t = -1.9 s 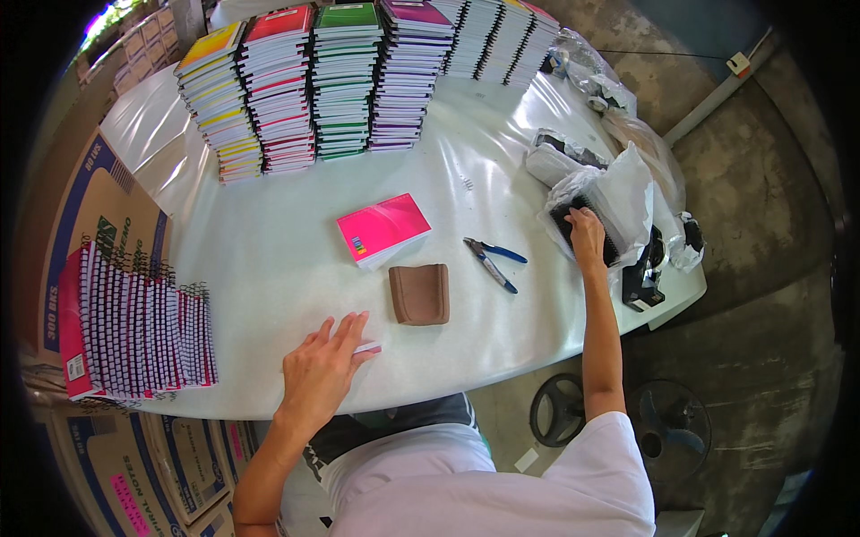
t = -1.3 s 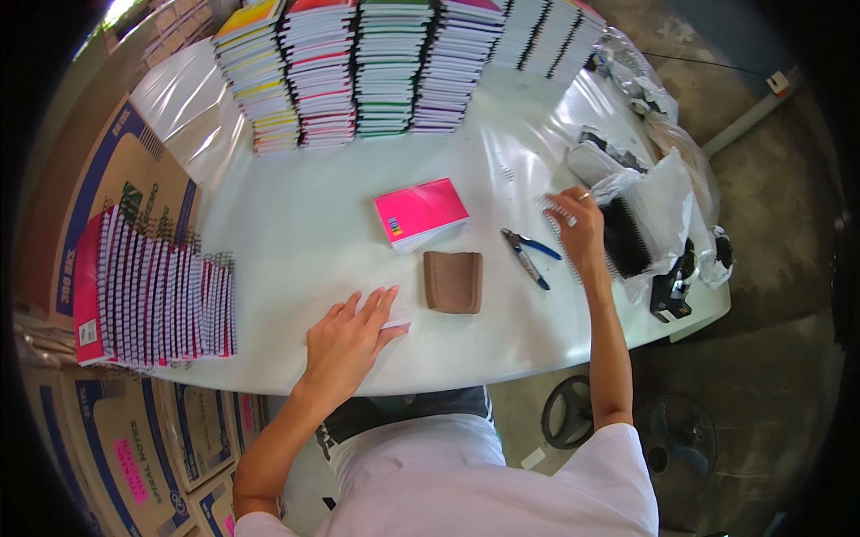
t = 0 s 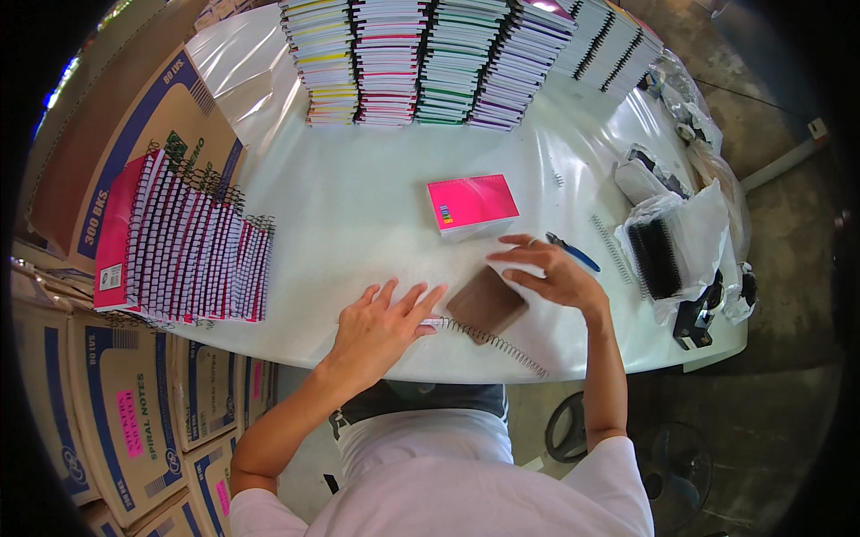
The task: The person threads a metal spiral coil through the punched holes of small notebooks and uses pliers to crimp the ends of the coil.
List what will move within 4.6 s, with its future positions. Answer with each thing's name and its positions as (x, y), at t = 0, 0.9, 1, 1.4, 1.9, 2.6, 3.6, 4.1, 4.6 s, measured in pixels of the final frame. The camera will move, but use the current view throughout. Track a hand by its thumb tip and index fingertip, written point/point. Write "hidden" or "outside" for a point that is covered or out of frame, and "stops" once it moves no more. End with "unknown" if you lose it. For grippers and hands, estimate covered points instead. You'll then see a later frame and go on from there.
brown leather pad: (486, 305) (448, 321) (448, 313) (423, 303) (418, 303) (363, 300) (446, 278) stops
blue-handled pliers: (570, 251) (570, 251) (570, 251) (570, 251) (570, 251) (570, 251) (437, 325) (418, 324) (569, 251)
small pink notebook: (395, 324) (385, 328) (388, 328) (383, 322) (394, 320) (396, 324) (389, 271) (377, 267) (132, 203)
metal spiral coil: (492, 342) (467, 345) (483, 340) (459, 337) (439, 321) (404, 325) (404, 266) (392, 263) (116, 199)
left hand: (430, 329)/(441, 283) (420, 345)/(427, 266) (419, 344)/(423, 266) (411, 335)/(412, 257) (391, 327)/(346, 239) (387, 328)/(336, 249) (401, 306)/(386, 258) (372, 304)/(371, 251) (125, 258)/(97, 189)
right hand: (506, 286)/(494, 259) (476, 332)/(447, 305) (475, 331)/(442, 311) (476, 327)/(439, 308) (442, 322)/(412, 300) (402, 322)/(379, 297) (447, 345)/(440, 307) (444, 328)/(425, 306) (560, 239)/(568, 207)

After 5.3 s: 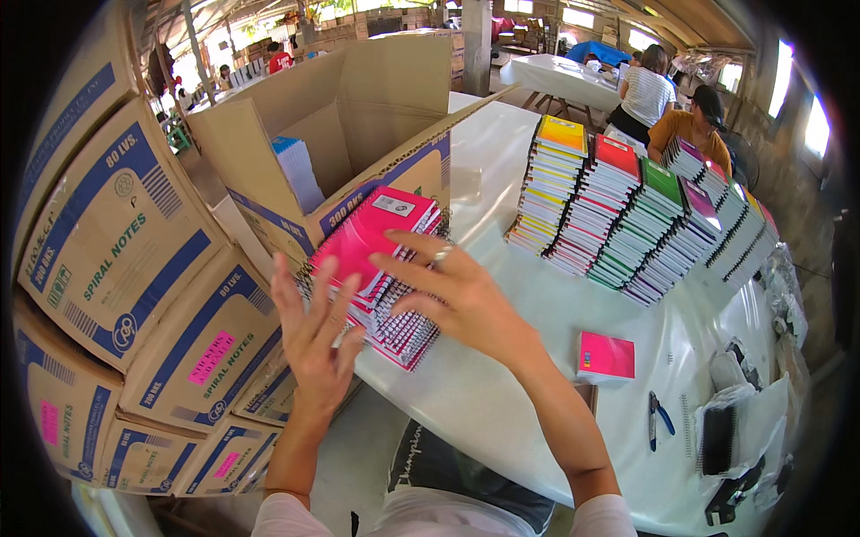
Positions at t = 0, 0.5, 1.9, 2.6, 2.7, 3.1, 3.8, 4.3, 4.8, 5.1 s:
small pink notebook: (606, 356) (606, 356) (606, 348) (608, 347) (607, 346) (608, 347) (610, 350) (609, 348) (602, 347) (569, 339)
left hand: (361, 315)/(353, 273) (376, 339)/(384, 307) (504, 411)/(538, 400) (584, 362)/(576, 351) (582, 359)/(577, 351) (578, 357)/(574, 348) (575, 352)/(569, 339) (583, 355)/(580, 341) (577, 359)/(576, 336) (581, 331)/(565, 315)
right hand: (404, 294)/(383, 260) (589, 373)/(578, 351) (595, 366)/(583, 347) (600, 363)/(583, 342) (603, 362)/(583, 343) (605, 365)/(592, 352) (600, 351)/(604, 351) (592, 361)/(606, 355) (597, 354)/(604, 350) (608, 348)/(612, 333)

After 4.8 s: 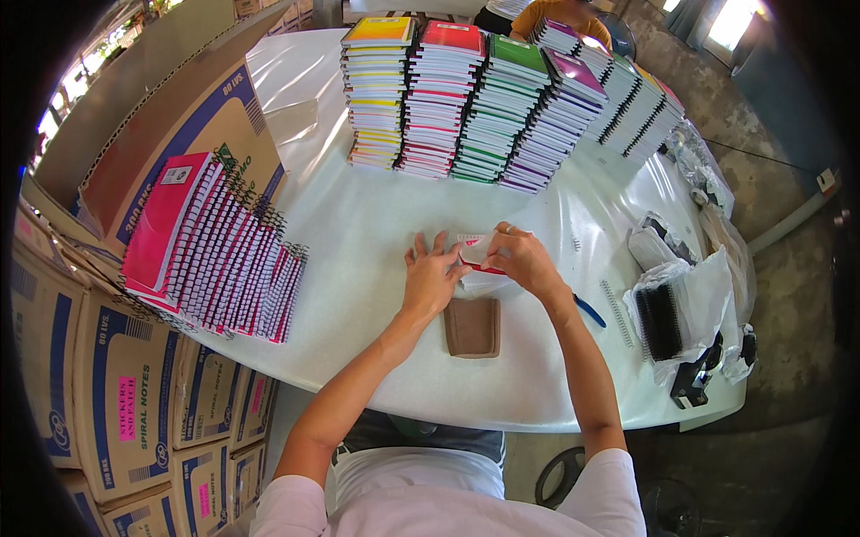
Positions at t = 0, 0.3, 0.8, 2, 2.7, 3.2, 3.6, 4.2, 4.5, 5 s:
brown leather pad: (472, 328) (472, 328) (487, 320) (498, 326) (498, 326) (498, 326) (489, 327) (517, 324) stops
small pink notebook: (489, 252) (445, 254) (433, 300) (428, 367) (422, 360) (415, 371) (415, 368) (416, 364) (416, 363) (409, 369)
metal spiral coil: (617, 313) (617, 313) (617, 313) (620, 310) (512, 365) (500, 378) (499, 390) (496, 377) (506, 374) (493, 390)
left hand: (467, 271)/(460, 246) (457, 241)/(437, 227) (396, 304)/(406, 263) (455, 377)/(466, 335) (446, 366)/(464, 325) (462, 392)/(478, 353) (460, 397)/(483, 359) (463, 382)/(475, 343) (464, 382)/(475, 347) (447, 384)/(467, 324)
right hand: (486, 261)/(494, 255) (496, 252)/(496, 234) (481, 360)/(487, 324) (617, 300)/(622, 297) (485, 370)/(477, 354) (519, 373)/(492, 354) (508, 365)/(492, 323) (480, 401)/(483, 365) (486, 378)/(485, 366) (522, 357)/(505, 317)

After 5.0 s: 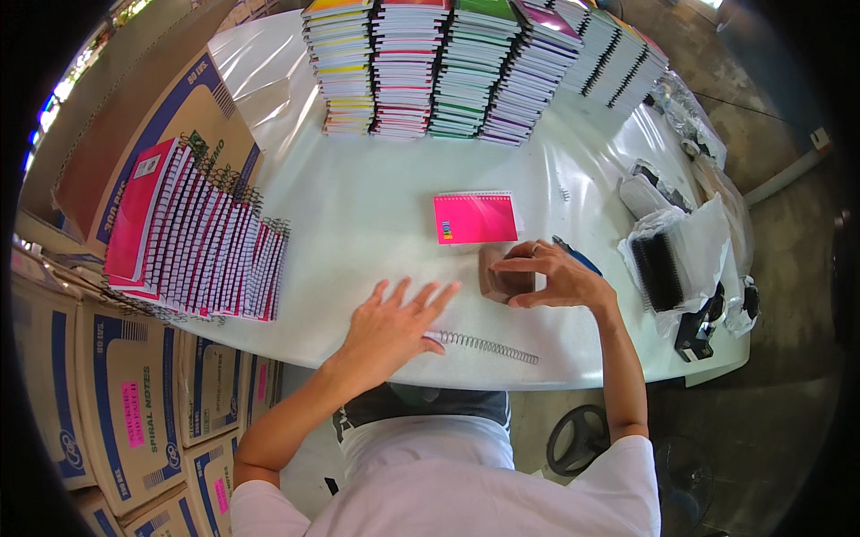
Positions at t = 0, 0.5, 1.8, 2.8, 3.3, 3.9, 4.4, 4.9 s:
brown leather pad: (505, 273) (460, 311) (420, 285) (471, 286) stops
blue-handled pliers: (574, 254) (574, 254) (574, 254) (410, 312) (535, 256) (558, 251) stops
small pink notebook: (399, 333) (401, 324) (404, 325) (397, 260) (231, 214) (136, 218) stops
metal spiral coil: (486, 346) (472, 343) (419, 323) (403, 261) (256, 231) hidden hidden hidden
left hand: (440, 346)/(454, 281) (418, 334)/(422, 266) (395, 322)/(368, 256) (386, 300)/(384, 250) (219, 285)/(218, 207) (132, 324)/(83, 246) (366, 292)/(383, 261) (434, 248)/(429, 197)
right hand: (516, 311)/(494, 271) (492, 312)/(457, 303) (434, 301)/(427, 277) (422, 331)/(410, 307) (533, 252)/(529, 238) (473, 222)/(438, 216) (501, 216)/(523, 216) (463, 247)/(435, 232)

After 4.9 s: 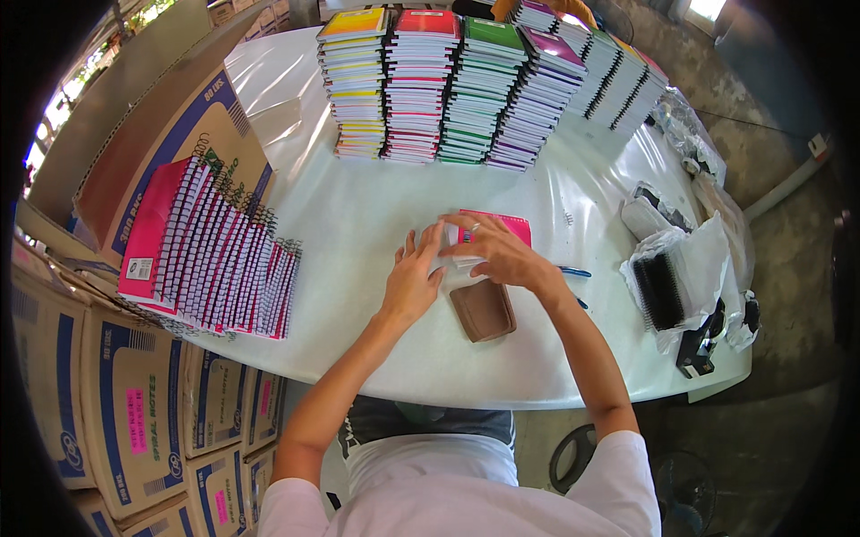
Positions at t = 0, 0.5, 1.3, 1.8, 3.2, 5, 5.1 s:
brown leather pad: (482, 310) (482, 310) (482, 310) (482, 310) (482, 310) (461, 335) (459, 329)
small pink notebook: (492, 235) (491, 233) (461, 252) (408, 345) (414, 339) (398, 346) (398, 344)
left hand: (443, 271)/(440, 221) (433, 279)/(432, 230) (421, 243)/(435, 239) (388, 347)/(379, 289) (441, 352)/(446, 307) (431, 361)/(432, 287) (431, 359)/(431, 285)
right hand: (471, 270)/(445, 255) (473, 269)/(456, 259) (452, 316)/(465, 270) (435, 355)/(446, 330) (640, 272)/(641, 266) (507, 345)/(474, 331) (504, 340)/(471, 329)

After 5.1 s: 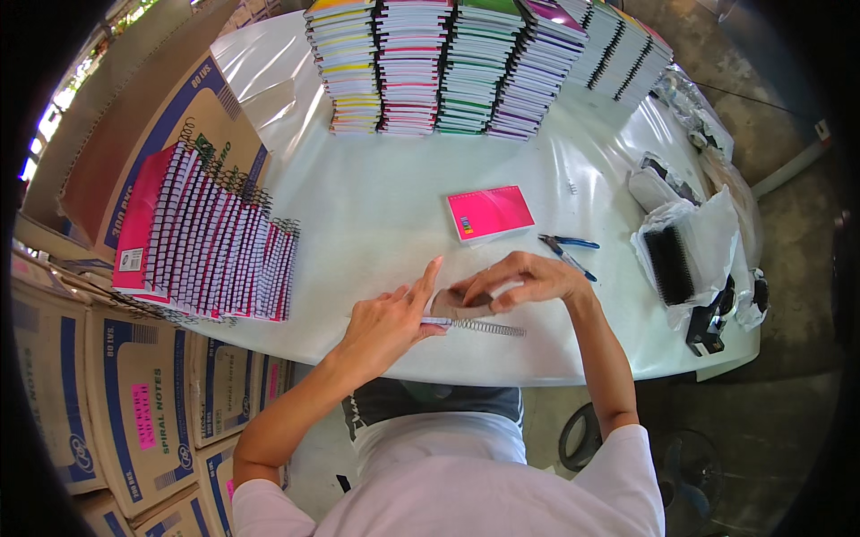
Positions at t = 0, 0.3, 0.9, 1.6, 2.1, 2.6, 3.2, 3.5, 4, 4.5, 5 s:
brown leather pad: (464, 303) (476, 299) (478, 259) (478, 259) (478, 259) (477, 285) (492, 264) (475, 285) (463, 275) (462, 270) (462, 262)
small pink notebook: (400, 321) (398, 311) (402, 302) (403, 296) (403, 296) (402, 306) (406, 311) (405, 295) (414, 297) (415, 291) (420, 284)
metal spiral coil: (485, 326) (487, 314) (472, 296) (494, 270) (493, 284) (488, 315) (490, 336) (481, 304) (478, 299) (486, 295) (471, 283)
left hand: (436, 336)/(434, 259) (441, 322)/(427, 243) (436, 308)/(437, 276) (441, 299)/(438, 272) (440, 302)/(441, 276) (428, 309)/(433, 259) (418, 325)/(440, 286) (427, 303)/(436, 254) (429, 302)/(429, 253) (434, 300)/(431, 235) (422, 289)/(389, 205)
right hand: (511, 314)/(476, 303) (525, 303)/(484, 295) (464, 302)/(462, 291) (471, 293)/(459, 282) (479, 307)/(458, 284) (487, 286)/(466, 269) (501, 292)/(487, 255) (481, 297)/(458, 264) (486, 286)/(456, 267) (485, 279)/(456, 266) (465, 274)/(438, 257)

